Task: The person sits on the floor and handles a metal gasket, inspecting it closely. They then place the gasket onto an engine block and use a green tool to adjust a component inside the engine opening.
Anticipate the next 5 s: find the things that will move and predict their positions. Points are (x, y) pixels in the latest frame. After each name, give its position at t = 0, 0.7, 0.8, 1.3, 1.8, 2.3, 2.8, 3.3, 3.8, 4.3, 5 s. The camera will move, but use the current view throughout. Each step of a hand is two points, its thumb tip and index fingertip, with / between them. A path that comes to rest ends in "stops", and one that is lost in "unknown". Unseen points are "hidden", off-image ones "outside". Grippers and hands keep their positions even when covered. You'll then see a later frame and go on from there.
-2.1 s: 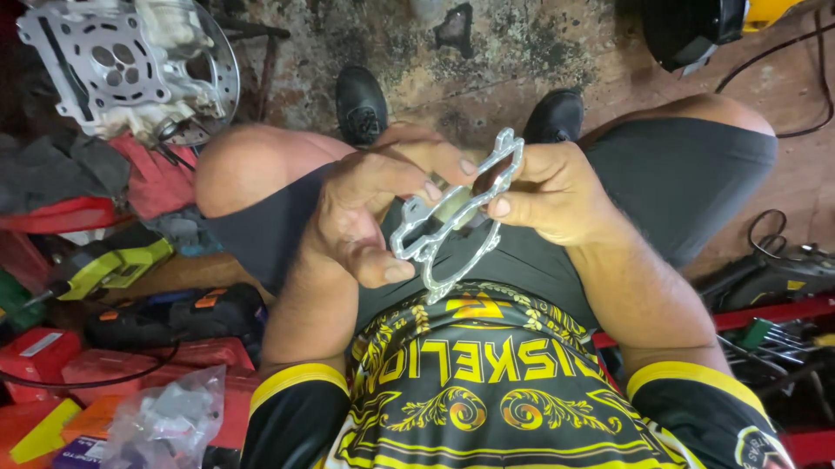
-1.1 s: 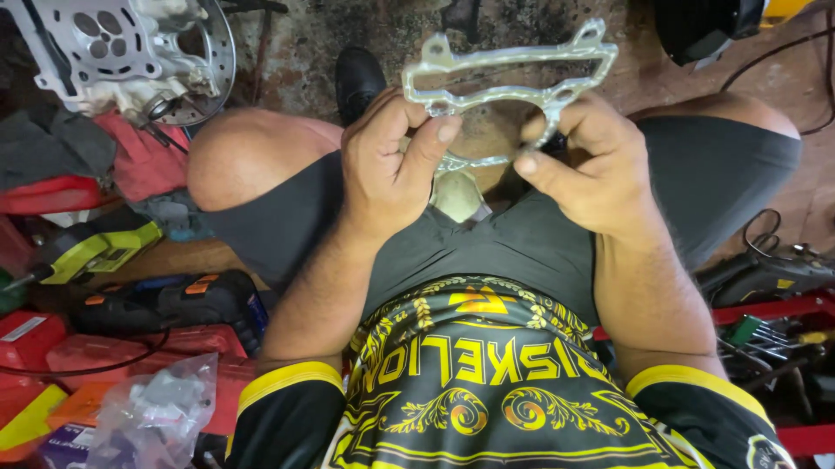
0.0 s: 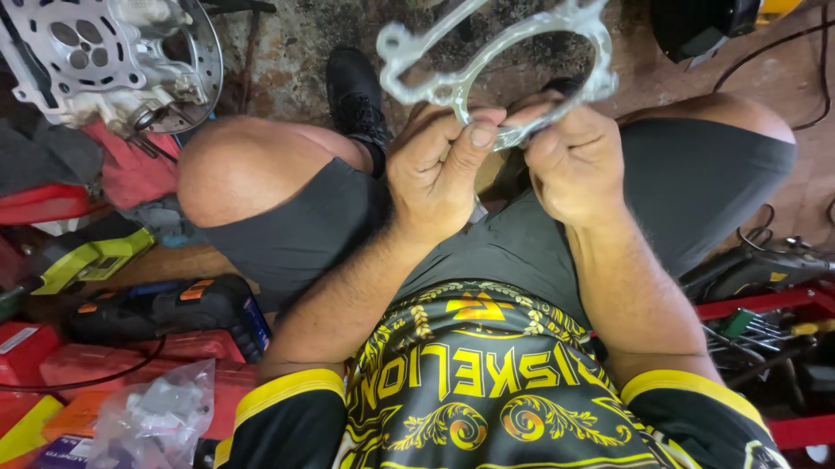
silver metal gasket: (502, 55) (495, 59) (498, 65) (488, 41) (490, 54) (488, 53) (485, 57) (485, 60) (495, 64) (506, 63) (501, 71)
left hand: (488, 126)/(498, 118) (479, 125)/(494, 110) (478, 126)/(493, 111) (480, 121)/(502, 105) (491, 129)/(501, 116) (475, 122)/(486, 111) (470, 124)/(481, 117) (464, 131)/(473, 131) (473, 145)/(491, 131) (453, 137)/(458, 148) (448, 128)/(435, 148)
right hand: (533, 133)/(503, 123) (483, 139)/(497, 131) (479, 154)/(497, 138) (509, 123)/(490, 137) (538, 99)/(514, 127) (501, 104)/(506, 138) (464, 166)/(488, 138) (508, 124)/(528, 112) (558, 117)/(550, 129) (561, 121)/(557, 135) (521, 147)/(544, 139)

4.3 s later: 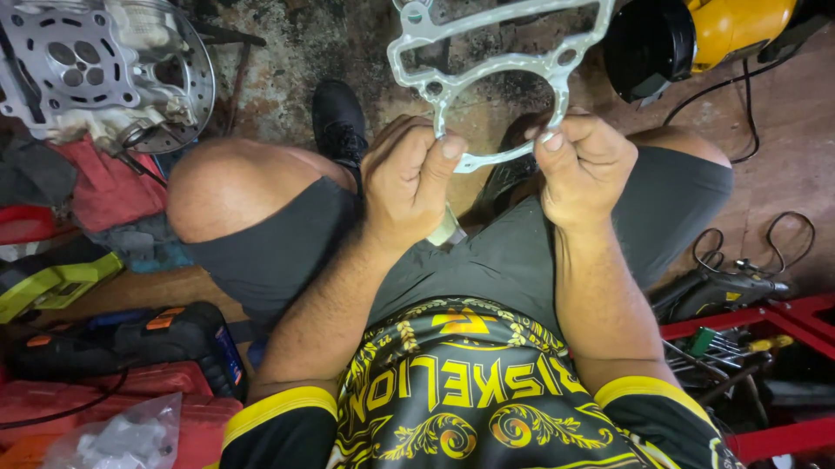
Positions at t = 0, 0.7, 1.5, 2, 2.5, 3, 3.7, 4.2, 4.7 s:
silver metal gasket: (498, 76) (495, 82) (500, 101) (507, 120) (505, 136) (502, 143) (494, 154) (485, 162) (484, 175)
left hand: (455, 135)/(456, 148) (449, 127)/(435, 149) (450, 136)/(435, 154) (455, 150)/(442, 160) (467, 144)/(446, 153) (461, 149)/(457, 161) (444, 132)/(426, 127) (449, 139)/(442, 139) (467, 168)/(449, 156)
right hand: (546, 131)/(542, 145) (511, 154)/(531, 148) (540, 142)/(529, 146) (582, 124)/(537, 144) (529, 141)/(538, 155) (534, 140)/(542, 157) (520, 149)/(528, 160) (511, 167)/(517, 156) (520, 155)/(534, 155)

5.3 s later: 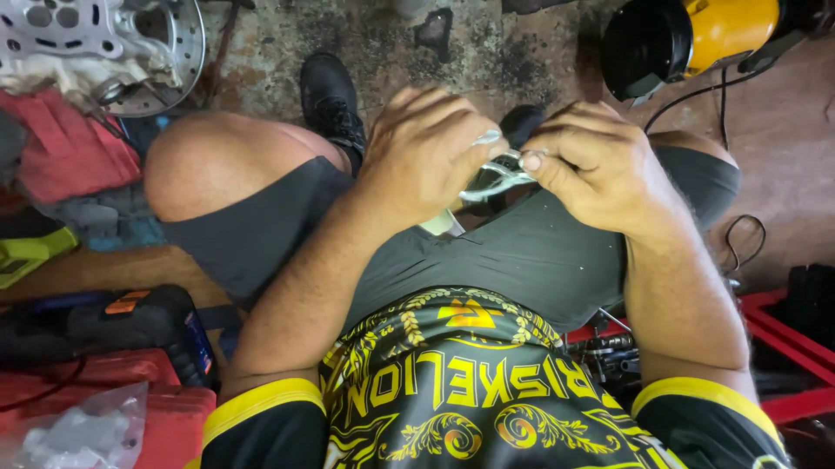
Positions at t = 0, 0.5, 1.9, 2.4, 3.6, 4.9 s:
silver metal gasket: (498, 169) (496, 181) (487, 173) (510, 167) (513, 155) (550, 128)
left hand: (504, 142)/(482, 142) (517, 151)/(474, 154) (478, 120)/(452, 142) (506, 142)/(489, 141) (492, 165)/(488, 147) (519, 145)/(529, 132)
right hand: (522, 157)/(530, 156) (496, 170)/(518, 156) (551, 144)/(546, 148) (535, 166)/(541, 160) (597, 127)/(581, 144) (534, 137)/(551, 125)

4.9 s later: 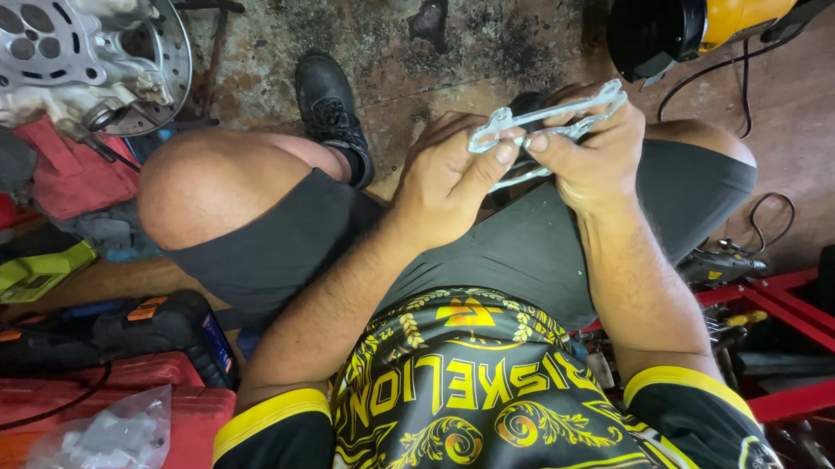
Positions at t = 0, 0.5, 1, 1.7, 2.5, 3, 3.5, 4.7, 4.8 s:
silver metal gasket: (541, 128) (538, 110) (517, 119) (496, 131) (502, 133) (516, 140) (501, 135) (488, 117) (484, 114)
left hand: (507, 150)/(519, 133) (500, 141)/(513, 129) (480, 135)/(490, 120) (461, 126)/(473, 125) (464, 137)/(474, 131) (479, 149)/(486, 139) (462, 134)/(470, 129) (454, 120)/(458, 133) (447, 117)/(456, 130)
right hand: (526, 138)/(545, 123) (509, 138)/(565, 86) (532, 119)/(566, 120) (566, 115)/(550, 107) (575, 126)/(557, 117) (590, 107)/(572, 116) (569, 120)/(566, 109) (544, 136)/(552, 158) (555, 139)/(553, 160)

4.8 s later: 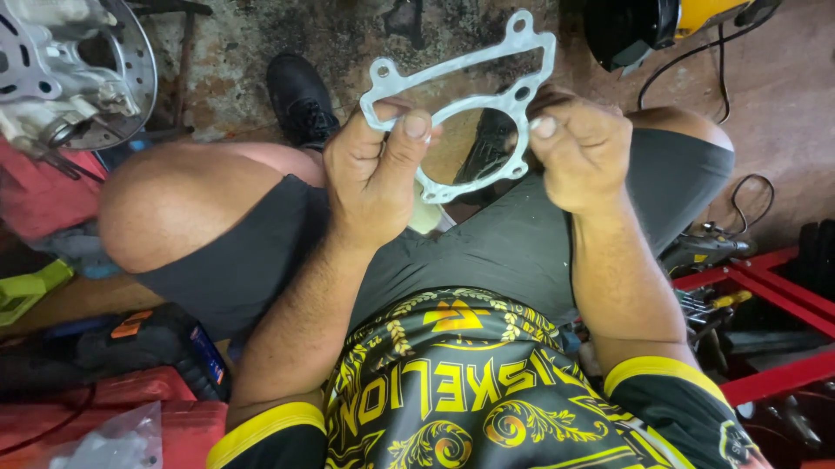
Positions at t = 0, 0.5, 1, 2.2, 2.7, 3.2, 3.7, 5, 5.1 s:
silver metal gasket: (462, 109) (457, 101) (461, 68) (469, 58) (474, 63) (476, 63) (519, 94) (493, 116) (494, 111)
left hand: (422, 115)/(433, 128) (404, 121)/(421, 131) (458, 129)/(454, 128) (461, 118)/(450, 153) (458, 138)/(459, 149) (457, 139)/(452, 156) (475, 169)/(446, 158) (454, 132)/(450, 132) (438, 124)/(450, 120)
right hand: (536, 132)/(535, 153) (484, 174)/(495, 163) (467, 150)/(491, 134) (476, 153)/(492, 127) (557, 120)/(556, 116) (578, 121)/(559, 128) (553, 137)/(556, 141) (546, 144)/(556, 151) (546, 140)/(556, 149)

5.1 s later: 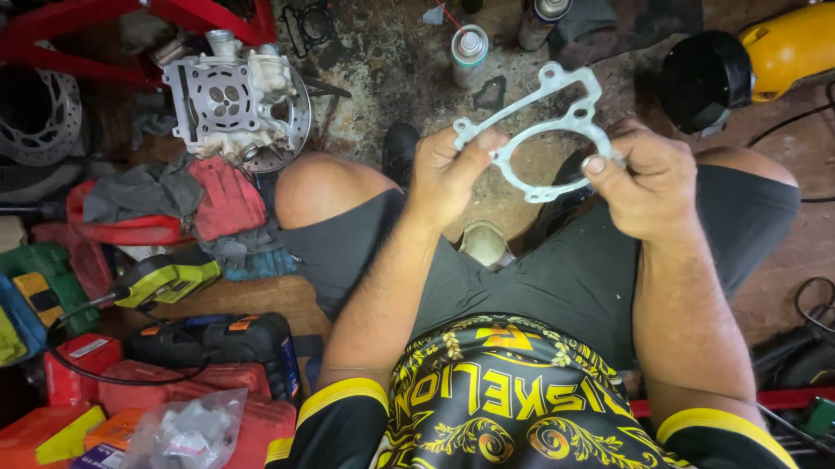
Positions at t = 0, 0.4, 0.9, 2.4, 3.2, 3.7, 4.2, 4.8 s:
silver metal gasket: (540, 133) (551, 133) (529, 86) (534, 76) (547, 127) (540, 130) (539, 130) (523, 124)
left hand: (494, 140)/(505, 140) (487, 144)/(497, 157) (466, 100)/(483, 111) (483, 105)/(500, 127) (522, 143)/(504, 147) (510, 138)/(495, 142) (513, 134)/(502, 143) (490, 130)/(476, 143)
right hand: (586, 157)/(599, 168) (605, 156)/(612, 160) (682, 147)/(707, 69) (540, 142)/(532, 149) (578, 138)/(573, 143) (560, 151)/(568, 151) (577, 142)/(571, 164) (557, 169)/(555, 165)

